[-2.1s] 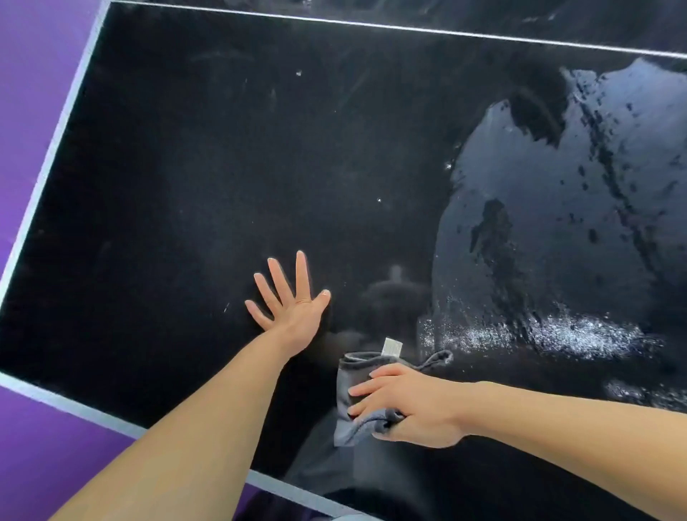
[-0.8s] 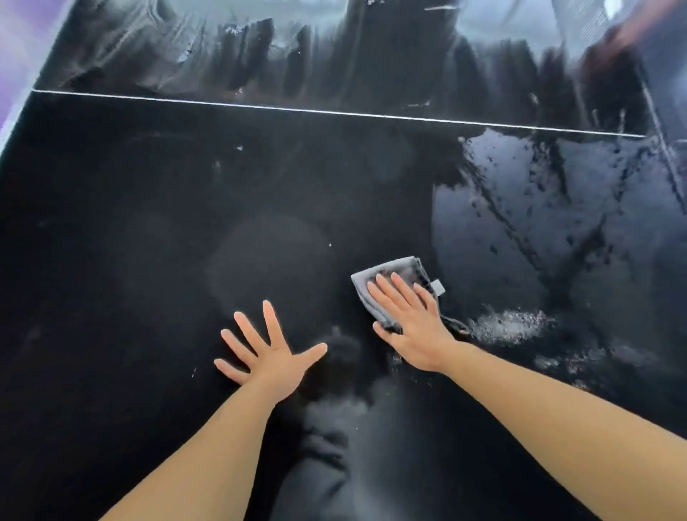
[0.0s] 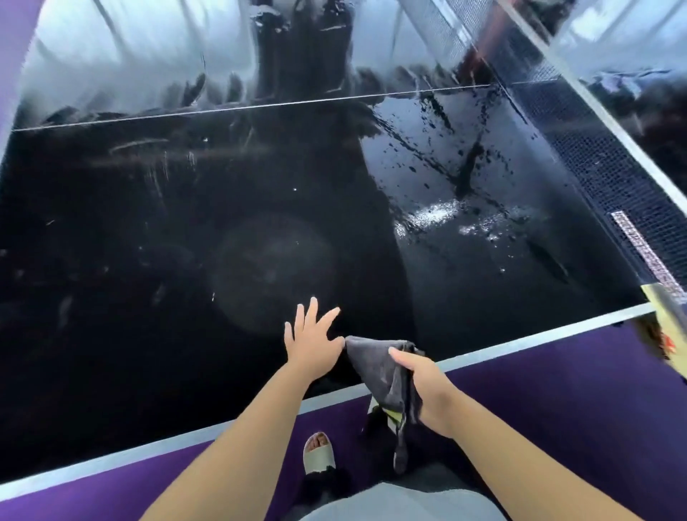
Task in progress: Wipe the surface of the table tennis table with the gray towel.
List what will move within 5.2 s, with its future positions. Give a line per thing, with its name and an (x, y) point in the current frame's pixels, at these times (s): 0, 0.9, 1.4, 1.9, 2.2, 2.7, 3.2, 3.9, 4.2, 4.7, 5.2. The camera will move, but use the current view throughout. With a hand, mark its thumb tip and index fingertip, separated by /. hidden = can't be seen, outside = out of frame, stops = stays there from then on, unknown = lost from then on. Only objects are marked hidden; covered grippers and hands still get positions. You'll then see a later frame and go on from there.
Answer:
gray towel with yellow-green lining: (384, 374) (477, 134) (377, 105) (392, 145) (383, 86) (389, 169) (446, 266) (409, 250) (429, 342) (498, 369) (601, 299)
left hand: (339, 334)/(336, 305) (364, 215)/(315, 210) (372, 224)/(314, 212) (374, 223)/(317, 210) (374, 222)/(317, 210) (376, 220)/(318, 209) (377, 221)/(319, 215) (374, 225)/(319, 213) (359, 260)/(344, 241) (430, 357)/(423, 330) (464, 283)/(442, 248)
right hand: (388, 353)/(375, 365) (463, 148)/(466, 132) (357, 118)/(364, 102) (389, 134)/(384, 136) (379, 97)/(373, 88) (390, 195)/(375, 174) (453, 262)/(450, 263) (405, 270)/(399, 250) (425, 368)/(417, 341) (510, 356)/(495, 357) (621, 278)/(612, 282)

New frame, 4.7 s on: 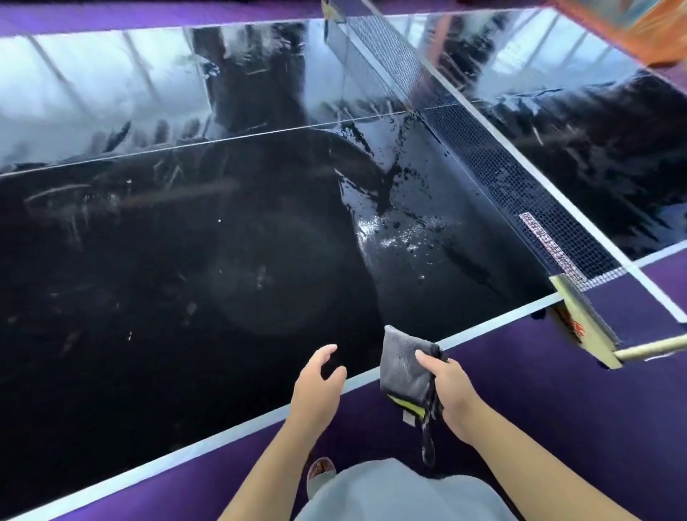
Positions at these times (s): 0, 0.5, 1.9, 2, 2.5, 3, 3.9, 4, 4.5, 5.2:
gray towel with yellow-green lining: (408, 371) (502, 292) (328, 129) (320, 122) (341, 172) (343, 160) (249, 124) (269, 111) (225, 151) (337, 142)
left hand: (341, 367)/(336, 342) (378, 293)/(356, 261) (331, 225)/(297, 220) (331, 226)/(298, 219) (332, 223)/(297, 219) (334, 221)/(298, 220) (296, 206)/(236, 201) stops
right hand: (416, 356)/(405, 359) (514, 272)/(512, 276) (328, 145)/(318, 134) (315, 138)/(308, 126) (355, 193)/(334, 182) (352, 176)/(335, 169) (249, 136)/(241, 129) (262, 124)/(260, 115) (226, 165)/(216, 160) (335, 138)/(328, 143)

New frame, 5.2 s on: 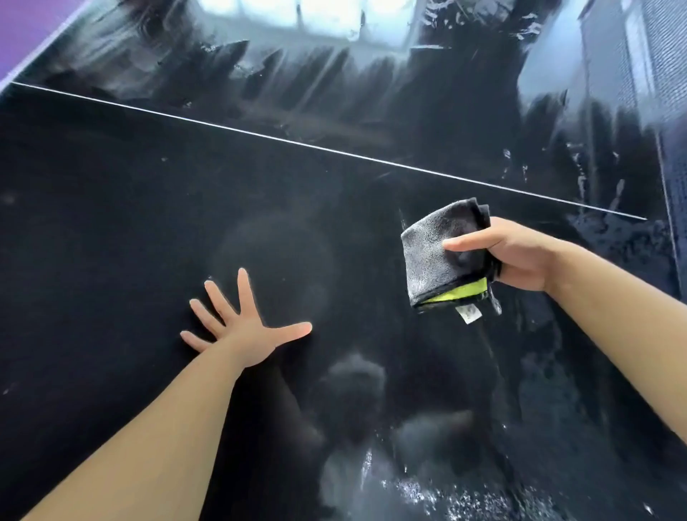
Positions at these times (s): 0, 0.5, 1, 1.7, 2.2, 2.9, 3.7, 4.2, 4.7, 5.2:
gray towel with yellow-green lining: (445, 256) (355, 156) (412, 309) outside outside outside outside outside outside (613, 219)
left hand: (318, 320)/(242, 270) (316, 321)/(240, 270) (311, 319)/(242, 270) outside outside outside outside outside outside (454, 482)/(387, 401)
right hand: (445, 249)/(430, 245) (341, 176)/(352, 156) (416, 335)/(396, 314) outside outside outside outside outside outside (633, 233)/(620, 216)

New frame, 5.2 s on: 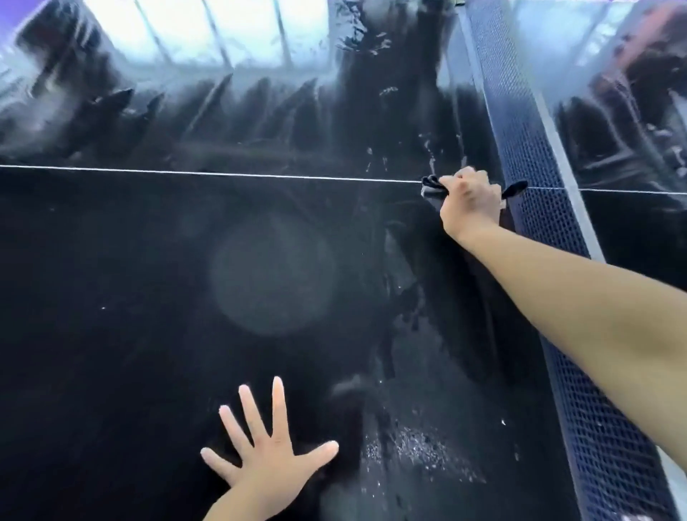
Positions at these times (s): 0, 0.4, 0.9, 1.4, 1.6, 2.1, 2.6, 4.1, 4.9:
gray towel with yellow-green lining: (440, 189) (361, 208) (362, 426) outside outside outside (483, 281) outside (471, 233)
left hand: (337, 438)/(271, 381) (337, 437)/(272, 380) (303, 464)/(281, 389) outside/(292, 494) outside/(288, 514) outside/(296, 474) (331, 385)/(300, 356) (330, 392)/(303, 360) (335, 389)/(304, 360)
right hand: (454, 197)/(447, 186) (380, 216)/(359, 205) (392, 436)/(362, 427) outside outside outside (503, 301)/(487, 267) outside (495, 245)/(473, 233)

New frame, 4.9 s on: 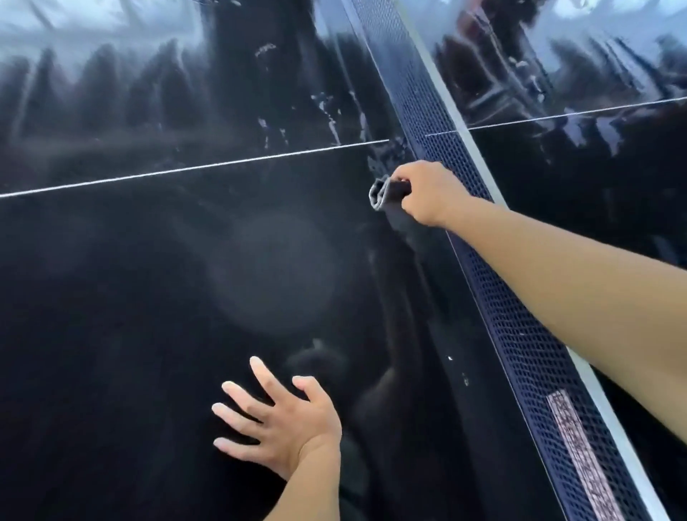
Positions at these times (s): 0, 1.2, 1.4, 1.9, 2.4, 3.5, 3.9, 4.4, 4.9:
gray towel with yellow-green lining: (388, 193) outside outside outside (472, 473) outside outside hidden hidden
left hand: (296, 384)/(256, 366) (298, 387)/(258, 365) (354, 454)/(327, 411) outside (469, 487)/(474, 494) outside outside unknown
right hand: (412, 200)/(390, 193) outside outside outside outside outside outside unknown

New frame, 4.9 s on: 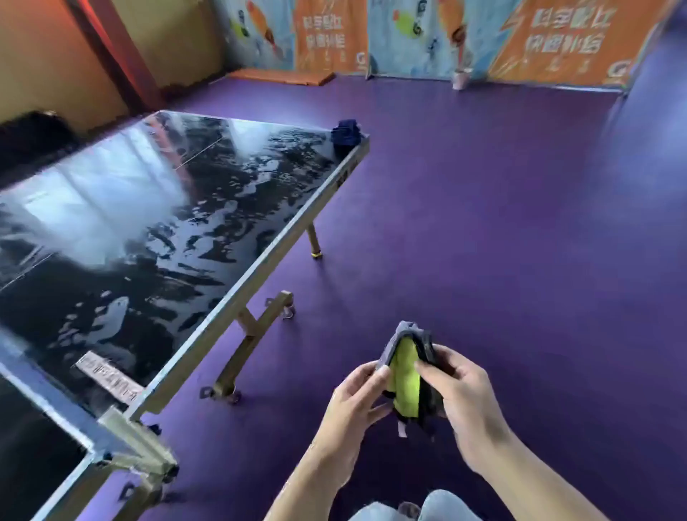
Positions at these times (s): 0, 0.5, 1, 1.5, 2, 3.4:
gray towel with yellow-green lining: (408, 372) (604, 337) outside outside outside hidden
left hand: (393, 374)/(400, 371) (616, 348)/(610, 347) outside outside outside unknown
right hand: (416, 363)/(409, 352) (613, 334)/(605, 323) outside outside outside unknown

